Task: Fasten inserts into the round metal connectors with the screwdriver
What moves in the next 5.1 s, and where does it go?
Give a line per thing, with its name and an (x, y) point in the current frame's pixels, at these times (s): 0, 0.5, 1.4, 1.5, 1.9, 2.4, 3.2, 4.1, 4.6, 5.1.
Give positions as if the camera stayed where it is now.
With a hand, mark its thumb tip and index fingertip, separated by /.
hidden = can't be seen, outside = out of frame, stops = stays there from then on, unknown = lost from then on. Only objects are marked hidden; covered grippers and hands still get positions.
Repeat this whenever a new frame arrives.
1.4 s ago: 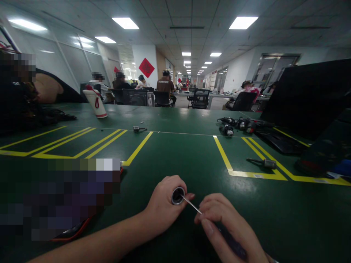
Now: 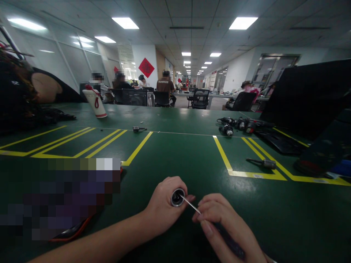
purple-handled screwdriver: (215, 228) (217, 230) (216, 215) (216, 214) (220, 215) (216, 209) (219, 175) (246, 153) hidden hidden
round metal connector with cable: (178, 197) (177, 197) (179, 200) (178, 199) (177, 198) (180, 196) (209, 173) (246, 153) stops
left hand: (191, 196)/(185, 200) (191, 196)/(184, 200) (189, 200)/(186, 203) (190, 200)/(186, 203) (193, 198)/(186, 201) (188, 199)/(188, 193) (190, 202)/(196, 174) (159, 133)/(158, 132) (144, 125)/(144, 121) (146, 126)/(145, 123)
right hand: (207, 226)/(197, 229) (208, 226)/(197, 230) (209, 207)/(203, 222) (210, 205)/(204, 220) (214, 208)/(210, 223) (207, 214)/(204, 214) (214, 182)/(211, 178) (248, 155)/(245, 153) (246, 154)/(244, 152) (243, 152)/(244, 150)

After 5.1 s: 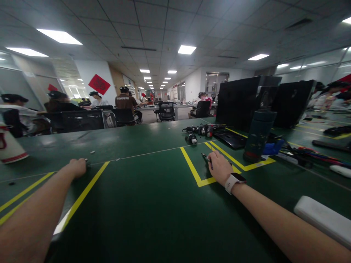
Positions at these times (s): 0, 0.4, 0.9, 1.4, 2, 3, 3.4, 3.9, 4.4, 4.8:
purple-handled screwdriver: hidden hidden (208, 161) (209, 163) (184, 238) (183, 227) (181, 223) (181, 226) stops
round metal connector with cable: (207, 160) (207, 160) (206, 163) (207, 166) (208, 170) stops
round metal connector with cable: (86, 161) (85, 170) (113, 178) (138, 212) (148, 227) stops
left hand: (95, 161)/(94, 157) (95, 167)/(90, 170) (118, 175)/(121, 174) (145, 213)/(140, 197) (158, 235)/(155, 206) stops
right hand: (207, 161)/(207, 158) (206, 161)/(206, 157) (204, 165)/(203, 160) (202, 163)/(203, 165) (173, 239)/(175, 253) (171, 227)/(172, 235) (171, 224)/(172, 228) (169, 227)/(170, 232) (168, 232)/(168, 238) (167, 235)/(168, 241)

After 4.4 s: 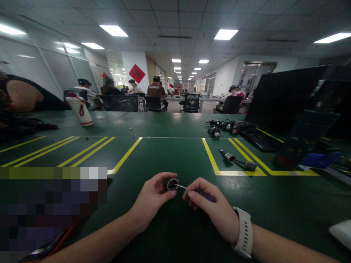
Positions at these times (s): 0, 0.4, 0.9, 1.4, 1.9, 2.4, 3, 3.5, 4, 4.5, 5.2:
purple-handled screwdriver: (196, 192) (196, 193) (200, 200) (201, 207) (201, 209) (202, 208) (201, 202) (200, 201) (201, 206) (201, 202) (201, 203)
round metal connector with cable: (172, 184) (171, 185) (171, 191) (168, 197) (169, 200) stops
left hand: (177, 193)/(177, 176) (177, 193)/(176, 175) (180, 198)/(175, 183) (178, 201)/(174, 196) (178, 203)/(174, 204) stops
right hand: (187, 192)/(186, 197) (187, 194)/(186, 198) (192, 199)/(190, 205) (193, 204)/(192, 217) (190, 206)/(190, 221) (192, 203)/(193, 219) (193, 198)/(195, 211) (192, 197)/(193, 207) (191, 203)/(194, 216) (193, 199)/(195, 211) (193, 200)/(194, 211)

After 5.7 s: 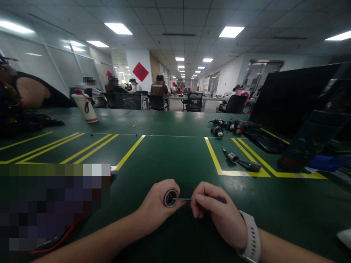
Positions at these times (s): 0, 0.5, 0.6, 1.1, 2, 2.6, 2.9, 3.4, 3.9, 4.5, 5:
purple-handled screwdriver: (201, 199) (201, 201) (200, 199) (201, 202) (208, 214) (204, 205) (200, 210) (200, 210) (201, 208) (201, 210) (207, 213)
left hand: (184, 201)/(176, 203) (182, 200)/(176, 202) (184, 199)/(176, 202) (182, 201)/(176, 203) (181, 205)/(178, 205) (182, 201)/(176, 201) (182, 196)/(174, 199) (181, 198)/(175, 201) (181, 199)/(176, 198) (183, 201)/(176, 194) (186, 207)/(181, 199)
right hand: (195, 196)/(195, 206) (194, 197)/(195, 209) (194, 195)/(195, 206) (194, 198)/(194, 209) (194, 204)/(198, 223) (194, 198)/(195, 216) (189, 209)/(188, 220) (190, 208)/(189, 220) (190, 206)/(189, 218) (193, 209)/(192, 222) (197, 203)/(199, 222)

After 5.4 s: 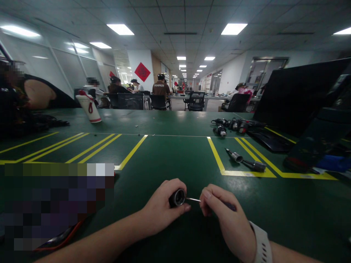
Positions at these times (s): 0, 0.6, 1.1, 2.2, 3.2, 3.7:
purple-handled screwdriver: (212, 204) (208, 214) (209, 215) (207, 204) (206, 203) (208, 197)
round metal connector with cable: (178, 197) (176, 203) (175, 201) (175, 205) (173, 202) (176, 202)
left hand: (188, 208)/(185, 201) (183, 209)/(182, 202) (183, 206)/(181, 201) (175, 212)/(180, 207) (180, 208)/(180, 205) (177, 202)/(181, 204)
right hand: (201, 190)/(204, 213) (198, 203)/(201, 227) (201, 204)/(201, 227) (199, 191)/(200, 212) (202, 189)/(203, 209) (208, 182)/(213, 200)

